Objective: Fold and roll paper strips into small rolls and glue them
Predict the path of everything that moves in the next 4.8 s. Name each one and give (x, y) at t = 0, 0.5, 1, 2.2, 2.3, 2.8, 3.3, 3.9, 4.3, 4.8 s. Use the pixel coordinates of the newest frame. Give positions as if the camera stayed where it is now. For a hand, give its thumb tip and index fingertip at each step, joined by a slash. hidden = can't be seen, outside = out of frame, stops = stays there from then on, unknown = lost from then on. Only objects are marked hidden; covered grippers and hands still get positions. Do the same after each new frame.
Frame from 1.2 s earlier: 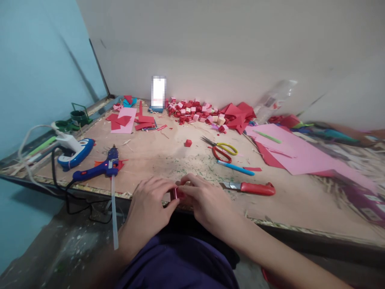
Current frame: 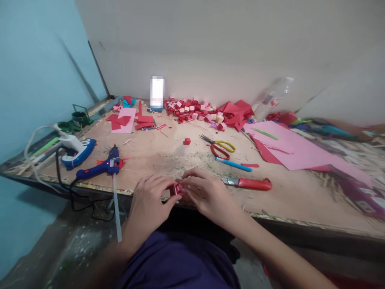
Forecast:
blue hot glue gun: (111, 165) (111, 165) (111, 165) (111, 165) (111, 165) (111, 165) (111, 165) (113, 164) (153, 177) (155, 178)
pink and red folded paper piece: (176, 189) (179, 185) (187, 181) (189, 190) (190, 191) (187, 189) (191, 181) stops
left hand: (175, 193)/(177, 187) (177, 190)/(179, 184) (183, 181)/(184, 178) (188, 190)/(187, 188) (188, 190)/(187, 189) (188, 197)/(186, 191) (92, 176)/(105, 160) (117, 174)/(113, 169) (154, 187)/(150, 192) (157, 187)/(150, 197)
right hand: (184, 188)/(179, 189) (183, 184)/(177, 185) (188, 182)/(186, 179) (192, 189)/(195, 193) (191, 190)/(195, 191) (191, 188)/(186, 192) (193, 180)/(189, 184) stops

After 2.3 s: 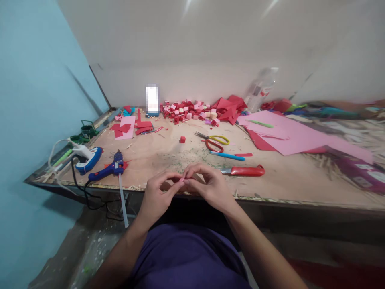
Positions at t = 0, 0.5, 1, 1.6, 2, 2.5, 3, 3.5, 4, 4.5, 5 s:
blue hot glue gun: (115, 167) (115, 167) (115, 167) (118, 165) (151, 172) (153, 173) (156, 175) (156, 175) (156, 174) (125, 152) (126, 157)
pink and red folded paper piece: (183, 181) (180, 179) (184, 172) (183, 173) (184, 173) (184, 173) (185, 172) (185, 172) (186, 171) (193, 167) (193, 170)
left hand: (182, 181)/(182, 180) (182, 186)/(180, 181) (101, 177)/(111, 163) (122, 173)/(118, 170) (154, 181)/(152, 187) (156, 180)/(152, 190) (159, 182)/(153, 190) (158, 183)/(153, 191) (159, 183)/(156, 189) (130, 160)/(125, 152) (141, 157)/(139, 153)
right hand: (184, 179)/(187, 180) (183, 178)/(180, 181) (184, 171)/(183, 175) (184, 172)/(181, 177) (185, 172)/(182, 177) (185, 172)/(182, 177) (186, 171)/(184, 176) (186, 171)/(184, 176) (187, 170)/(184, 175) (191, 164)/(189, 168) (190, 167)/(190, 174)

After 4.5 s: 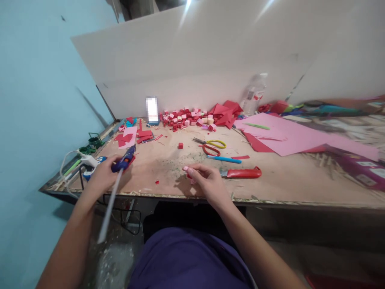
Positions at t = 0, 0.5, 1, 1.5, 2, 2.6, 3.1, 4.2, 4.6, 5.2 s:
pink and red folded paper piece: (187, 171) (187, 174) (186, 182) (186, 183) (204, 165) (192, 159) (191, 165) (189, 167) (188, 167) (185, 166)
small red paper box: (180, 145) (180, 145) (180, 145) (180, 145) (181, 146) (173, 148) (174, 153) (179, 159) stops
left hand: (130, 167)/(127, 160) (140, 164)/(138, 160) (187, 180)/(186, 178) (186, 180)/(183, 178) (179, 147)/(182, 142) (172, 151)/(173, 143) (174, 158)/(174, 150) (179, 163)/(180, 156) stops
right hand: (184, 168)/(184, 172) (184, 171)/(185, 177) (183, 178)/(185, 184) (185, 181)/(183, 180) (204, 159)/(202, 160) (189, 155)/(189, 157) (185, 159)/(185, 163) (181, 160)/(185, 163) (178, 159)/(182, 160) (175, 157)/(182, 160)

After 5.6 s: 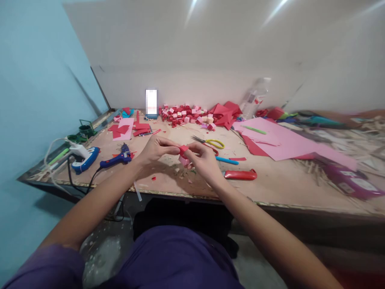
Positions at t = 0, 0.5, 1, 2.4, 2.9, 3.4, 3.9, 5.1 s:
small red paper box: (183, 150) (184, 150) (179, 146) (179, 155) stops
left hand: (181, 151)/(181, 148) (180, 155)/(183, 150) (178, 147)/(176, 145) (177, 159)/(182, 156) (181, 161)/(181, 161) (181, 158)/(184, 156) (180, 161)/(184, 158) (181, 161)/(184, 160)
right hand: (181, 149)/(183, 153) (180, 148)/(182, 153) (184, 153)/(182, 148) (183, 159)/(181, 152) (179, 157)/(179, 154) (179, 156)/(176, 151) (178, 158)/(176, 154) (178, 160)/(175, 157)

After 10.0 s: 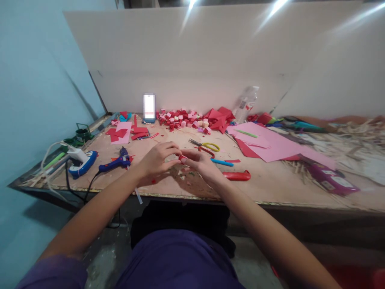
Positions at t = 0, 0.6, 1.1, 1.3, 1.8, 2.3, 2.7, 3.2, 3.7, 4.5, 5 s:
left hand: (180, 160)/(182, 158) (180, 160)/(182, 157) (179, 159)/(181, 154) (179, 160)/(182, 157) (180, 163)/(183, 158) (180, 163)/(184, 158) (179, 164)/(185, 158) (181, 166)/(186, 159) (184, 167)/(180, 153) (182, 165)/(179, 157) (181, 164)/(175, 161)

